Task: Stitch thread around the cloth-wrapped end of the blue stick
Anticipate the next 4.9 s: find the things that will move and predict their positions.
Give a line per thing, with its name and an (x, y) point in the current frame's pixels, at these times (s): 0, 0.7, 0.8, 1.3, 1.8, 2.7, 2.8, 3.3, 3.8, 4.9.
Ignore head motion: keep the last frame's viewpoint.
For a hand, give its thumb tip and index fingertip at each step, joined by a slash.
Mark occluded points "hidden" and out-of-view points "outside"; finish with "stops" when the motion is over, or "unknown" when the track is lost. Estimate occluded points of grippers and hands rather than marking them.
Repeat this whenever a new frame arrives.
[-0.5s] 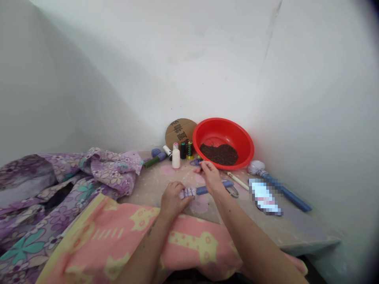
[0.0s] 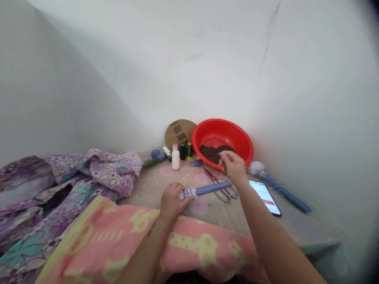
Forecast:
blue stick with cloth-wrapped end: (197, 192) (197, 191) (196, 191) (196, 191) (195, 192) (190, 193) (191, 193) (194, 192) (194, 191) (194, 187)
sewing needle with white thread: (220, 155) (197, 176) (204, 165) (203, 176) (196, 177) (191, 191) (192, 188) (202, 170) (201, 170) (204, 216)
right hand: (223, 154)/(220, 155) (198, 176)/(198, 180) (211, 166)/(209, 169) (206, 179)/(203, 178) (198, 178)/(198, 180) (193, 190)/(192, 190) (194, 187)/(194, 188) (205, 171)/(204, 174) (204, 171)/(203, 174) (209, 214)/(207, 219)

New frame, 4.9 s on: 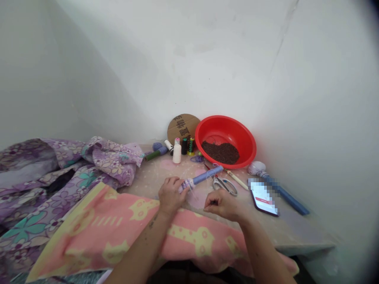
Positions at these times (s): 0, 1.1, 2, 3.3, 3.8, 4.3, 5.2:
sewing needle with white thread: (203, 210) (243, 158) (317, 172) (268, 189) (263, 189) (257, 190) (222, 181)
left hand: (188, 188)/(185, 181) (189, 183)/(189, 185) (171, 160)/(172, 159) (132, 154)/(132, 154) (116, 158)/(115, 159) (111, 168)/(111, 170) (211, 262)/(224, 256)
right hand: (208, 208)/(206, 212) (249, 163)/(242, 158) (310, 174)/(310, 175) (271, 184)/(269, 185) (265, 187)/(266, 188) unknown

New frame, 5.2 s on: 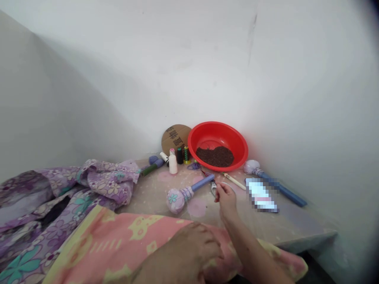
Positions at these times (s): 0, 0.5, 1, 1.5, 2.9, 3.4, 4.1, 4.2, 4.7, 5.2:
sewing needle with white thread: (217, 185) (196, 190) (191, 194) (188, 196) stops
left hand: (210, 269)/(222, 260) (185, 196)/(179, 185) (179, 198)/(177, 188) stops
right hand: (218, 184)/(216, 185) (197, 190)/(194, 190) (193, 197)/(189, 194) (193, 200)/(188, 195) (191, 201)/(186, 197) stops

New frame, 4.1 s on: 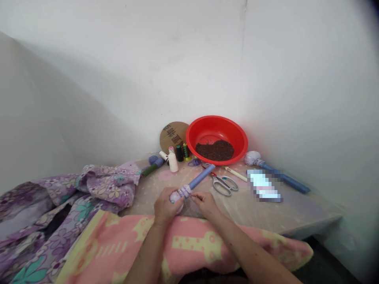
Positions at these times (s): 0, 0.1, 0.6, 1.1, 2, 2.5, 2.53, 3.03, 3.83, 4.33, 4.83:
blue stick with cloth-wrapped end: (189, 187) (189, 187) (190, 187) (190, 187) (191, 187) (193, 189) (193, 189) (185, 194) (191, 194) (192, 190) (194, 188)
sewing needle with white thread: (190, 196) (190, 195) (190, 196) (190, 196) (190, 195) (195, 191) (196, 190) (186, 189) (181, 181) (187, 174) (230, 135)
left hand: (180, 198)/(178, 190) (180, 198)/(178, 190) (180, 198)/(177, 190) (180, 198)/(177, 190) (183, 199)/(174, 187) (185, 200)/(173, 182) (185, 200)/(173, 182) (185, 200)/(175, 184) (185, 200)/(184, 193) stops
right hand: (193, 197)/(188, 197) (193, 197)/(188, 196) (192, 198)/(187, 196) (193, 198)/(188, 196) (192, 196)/(191, 195) (198, 194)/(193, 191) (199, 193)/(194, 190) (189, 190)/(188, 190) (182, 181)/(182, 184) (187, 171)/(188, 173) (228, 138)/(225, 135)

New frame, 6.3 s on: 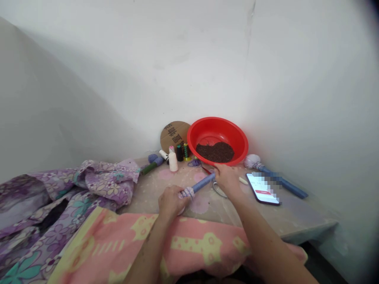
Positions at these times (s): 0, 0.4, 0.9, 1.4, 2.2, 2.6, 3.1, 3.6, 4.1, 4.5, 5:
sewing needle with white thread: (213, 166) (192, 194) (191, 194) (197, 184) (205, 170) (220, 166) (196, 188) (191, 195) (190, 197) stops
right hand: (216, 168)/(213, 168) (194, 195)/(192, 196) (193, 194)/(191, 197) (199, 185)/(200, 187) (211, 173)/(211, 174) (228, 164)/(227, 169) (198, 187)/(196, 190) (194, 198)/(189, 195) (192, 201)/(187, 196) stops

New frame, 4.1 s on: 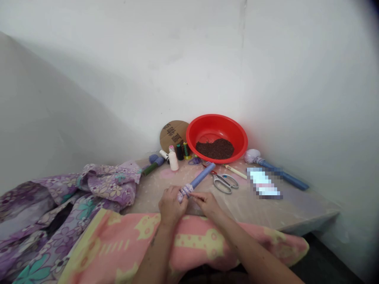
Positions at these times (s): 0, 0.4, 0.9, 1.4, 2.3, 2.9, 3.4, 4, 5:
right hand: (194, 199)/(188, 194) (195, 200)/(190, 194) (195, 200)/(190, 194) (196, 200)/(189, 195) (194, 198)/(190, 199) (193, 199)/(187, 197) (192, 199)/(188, 202) (192, 198)/(190, 202) (191, 194)/(191, 193)

